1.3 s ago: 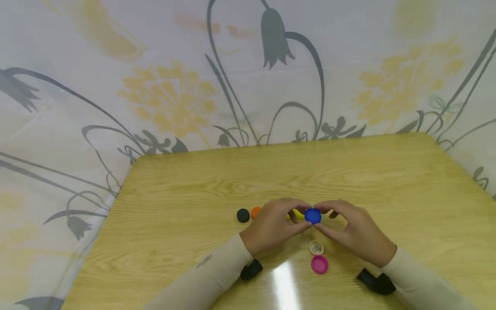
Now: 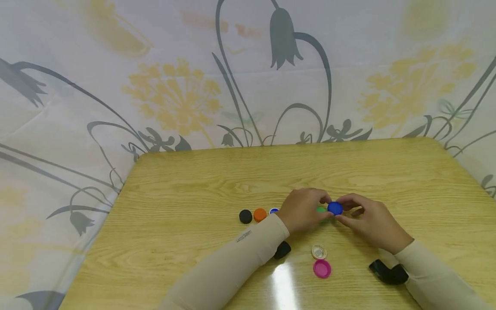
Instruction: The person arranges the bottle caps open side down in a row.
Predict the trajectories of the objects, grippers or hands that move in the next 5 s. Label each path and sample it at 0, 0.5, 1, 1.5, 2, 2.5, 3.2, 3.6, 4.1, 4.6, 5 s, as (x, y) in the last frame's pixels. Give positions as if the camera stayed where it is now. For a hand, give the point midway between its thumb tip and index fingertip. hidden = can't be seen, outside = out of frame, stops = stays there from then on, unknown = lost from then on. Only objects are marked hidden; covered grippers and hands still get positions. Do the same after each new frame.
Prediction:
white bottle cap with grey print: (319, 252) (319, 252) (319, 252) (319, 252) (319, 252) (319, 252) (319, 250) (318, 250) (316, 246) (316, 240) (317, 234)
left hand: (334, 209) (335, 211) (334, 213) (334, 213) (334, 207) (322, 226) (316, 246) (315, 247) (315, 247) (316, 241) (318, 235)
right hand: (336, 210) (338, 211) (335, 213) (336, 214) (339, 208) (327, 229) (321, 248) (320, 249) (318, 247) (319, 241) (319, 235)

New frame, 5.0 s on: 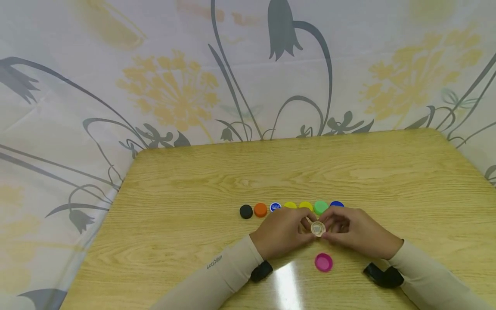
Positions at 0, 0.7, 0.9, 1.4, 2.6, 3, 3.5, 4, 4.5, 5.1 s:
white bottle cap with grey print: (318, 229) (319, 224) (318, 223) (317, 225) (318, 222) (317, 222) (329, 210) (348, 202) (353, 204) (352, 208)
left hand: (319, 229) (320, 223) (319, 223) (318, 226) (319, 225) (318, 223) (330, 211) (347, 202) (354, 205) (351, 209)
right hand: (320, 230) (322, 225) (322, 225) (322, 224) (321, 224) (320, 223) (330, 213) (348, 203) (353, 204) (352, 209)

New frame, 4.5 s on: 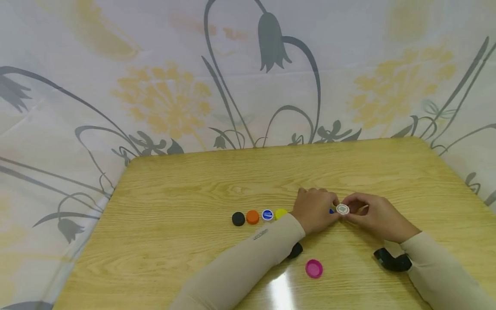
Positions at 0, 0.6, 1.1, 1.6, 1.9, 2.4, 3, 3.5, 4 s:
pink bottle cap: (314, 269) (314, 269) (314, 269) (314, 269) (314, 269) (314, 269) (308, 267) (306, 263) (304, 254)
left hand: (343, 210) (340, 214) (341, 210) (316, 213) (306, 231) (306, 260) (304, 267) (306, 263) (309, 253)
right hand: (342, 210) (341, 214) (340, 214) (329, 218) (320, 242) (317, 265) (311, 267) (309, 267) (307, 256)

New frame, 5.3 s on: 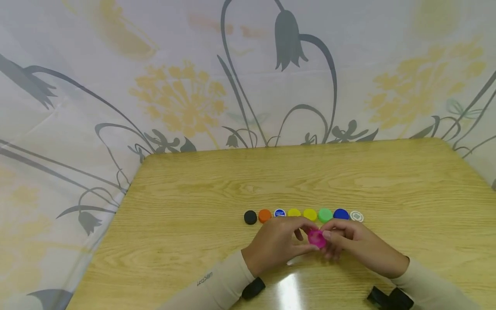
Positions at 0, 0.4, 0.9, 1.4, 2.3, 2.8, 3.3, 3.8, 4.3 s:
pink bottle cap: (317, 239) (316, 241) (314, 235) (315, 236) (316, 234) (330, 221) (358, 207) (375, 210) (375, 214)
left hand: (319, 239) (317, 242) (318, 237) (318, 236) (317, 233) (329, 221) (355, 207) (372, 211) (369, 215)
right hand: (323, 235) (321, 237) (319, 234) (318, 235) (316, 235) (331, 223) (357, 208) (372, 213) (372, 215)

